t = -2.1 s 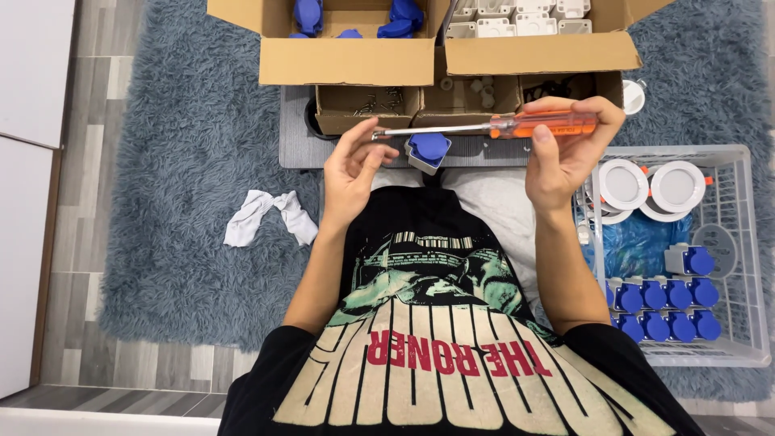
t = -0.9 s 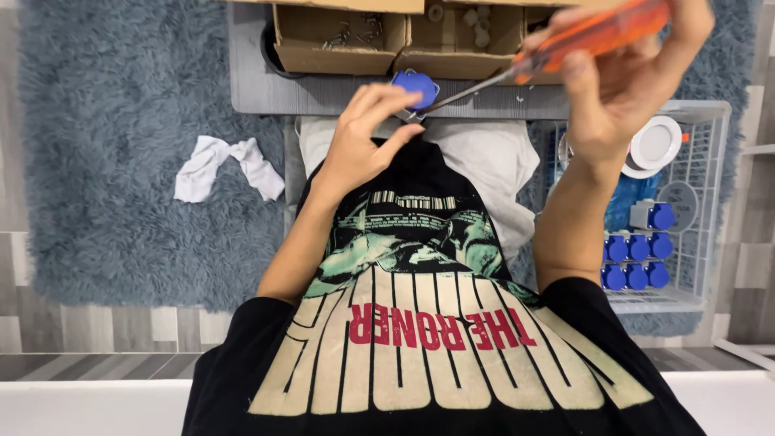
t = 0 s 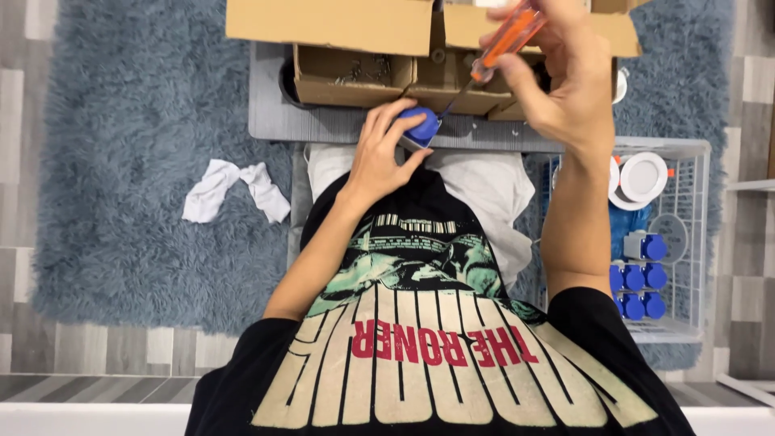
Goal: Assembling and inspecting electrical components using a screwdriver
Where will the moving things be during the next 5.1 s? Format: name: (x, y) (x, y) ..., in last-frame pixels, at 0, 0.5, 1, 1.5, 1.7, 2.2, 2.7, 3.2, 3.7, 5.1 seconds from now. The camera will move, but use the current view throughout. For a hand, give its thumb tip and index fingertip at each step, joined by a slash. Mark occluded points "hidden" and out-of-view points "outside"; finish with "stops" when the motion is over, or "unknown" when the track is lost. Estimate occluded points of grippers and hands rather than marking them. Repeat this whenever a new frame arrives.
orange-handled screwdriver: (489, 63) (490, 51) (492, 54) (483, 71) (490, 67) (481, 68) (491, 60) (495, 63) (493, 66) (507, 72)
right hand: (500, 59)/outside (474, 54)/outside (467, 38)/outside (471, 92)/(483, 18) (457, 54)/(491, 5) (478, 85)/(491, 3) (475, 56)/outside (466, 49)/(501, 0) (496, 80)/outside (492, 51)/outside

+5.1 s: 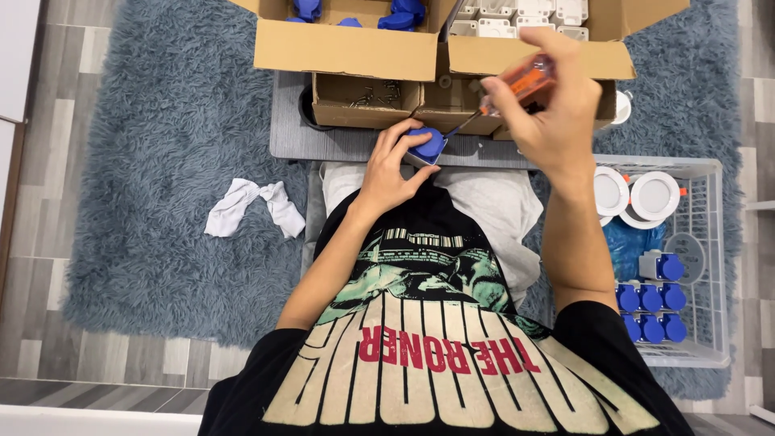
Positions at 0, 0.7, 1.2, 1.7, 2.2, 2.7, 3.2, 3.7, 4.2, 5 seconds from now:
orange-handled screwdriver: (506, 93) (457, 81) (436, 99) (451, 100) (489, 117) (496, 119) (493, 122) (443, 148) (389, 139) (422, 110)
small metal screw: hidden hidden hidden hidden (366, 125) (367, 133) (363, 141) hidden hidden hidden
left hand: (436, 169)/(429, 137) (435, 167)/(429, 135) (434, 170)/(429, 134) (412, 151)/(401, 122) (371, 139)/(365, 113) (365, 143)/(362, 133) (359, 146)/(358, 139) (437, 178)/(429, 138) (405, 155)/(378, 110) (437, 122)/(419, 75)
right hand: (492, 75)/(530, 30) (472, 91)/(502, 67) (434, 105)/(448, 77) (459, 104)/(486, 79) (522, 114)/(558, 91) (532, 114)/(568, 90) (527, 118)/(563, 92) (436, 155)/(462, 110) (457, 152)/(478, 110) (421, 170)/(431, 146)

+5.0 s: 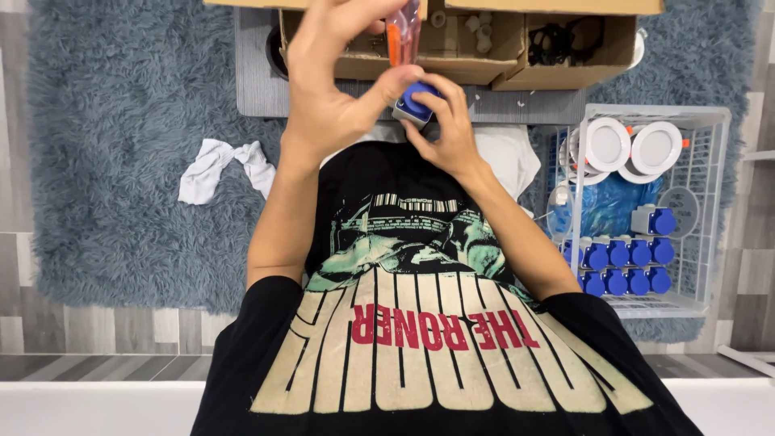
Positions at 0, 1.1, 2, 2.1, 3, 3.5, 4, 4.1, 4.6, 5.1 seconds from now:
orange-handled screwdriver: (402, 51) (403, 32) (409, 41) (408, 38) (407, 37) (411, 38) (407, 39) (408, 47) (409, 46) (412, 35)
left hand: (420, 67)/(396, 3) (419, 45)/outside (417, 42)/outside (432, 54)/outside (409, 33)/outside (426, 51)/outside (430, 53)/outside (415, 41)/outside (418, 48)/outside (428, 51)/outside

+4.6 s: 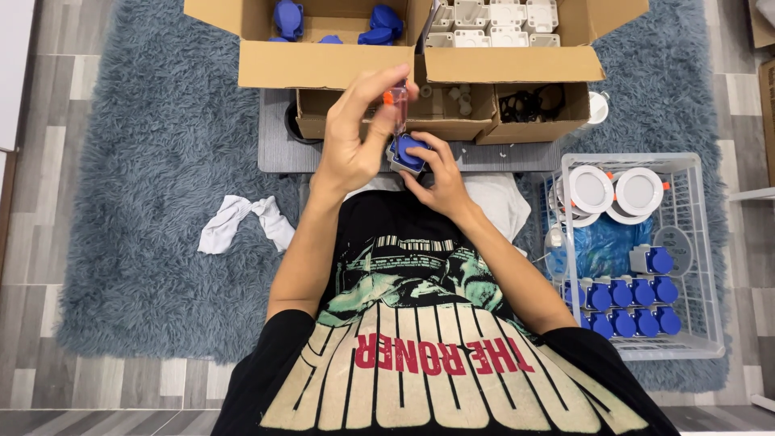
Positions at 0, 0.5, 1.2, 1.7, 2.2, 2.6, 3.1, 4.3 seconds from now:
orange-handled screwdriver: (398, 111) (401, 104) (404, 113) (317, 110) (296, 102) (310, 97) (263, 133) (308, 161)
small metal screw: hidden hidden hidden hidden hidden hidden (387, 119) (411, 185)
left hand: (406, 112)/(407, 71) (415, 115)/(410, 72) (420, 128)/(416, 73) (346, 122)/(277, 83) (314, 100)/(262, 87) (330, 101)/(288, 85) (261, 135)/(149, 127) (322, 166)/(209, 126)
right hand: (404, 174)/(409, 149) (403, 174)/(408, 149) (403, 174)/(408, 149) (404, 174)/(409, 149) (402, 174)/(407, 149) (402, 175)/(408, 150) (404, 171)/(414, 146) (410, 191)/(412, 180)

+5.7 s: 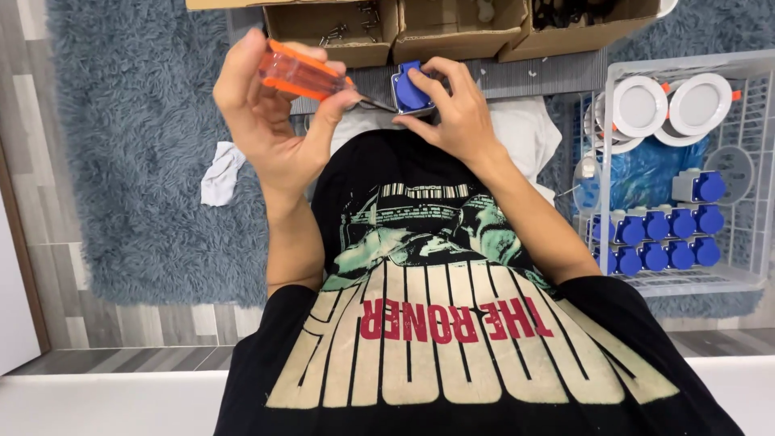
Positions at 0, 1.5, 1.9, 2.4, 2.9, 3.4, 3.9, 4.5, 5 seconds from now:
orange-handled screwdriver: (325, 84) (400, 78) (401, 90) (400, 81) (400, 82) (403, 84) (406, 86) stops
left hand: (357, 94)/(257, 44) (421, 96)/(418, 44) (425, 104)/(423, 47) (419, 95)/(423, 46) (405, 88)/(419, 41) (411, 90)/(428, 42) (414, 95)/(428, 47) (408, 99)/(430, 57) (414, 104)/(426, 54)

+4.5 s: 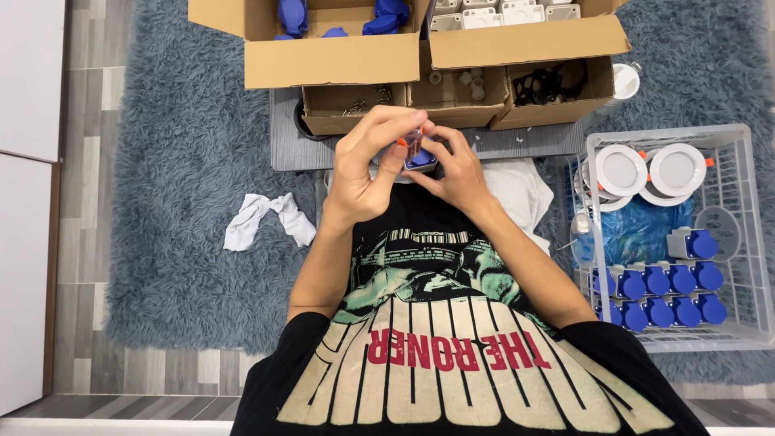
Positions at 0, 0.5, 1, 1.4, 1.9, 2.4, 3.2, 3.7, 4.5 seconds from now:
left hand: (412, 147)/(428, 116) (417, 151)/(426, 114) (420, 155)/(427, 115) (422, 153)/(427, 112) (416, 141)/(421, 106) (399, 136)/(420, 102) (404, 146)/(417, 104) (400, 140)/(416, 106) (420, 147)/(422, 111)

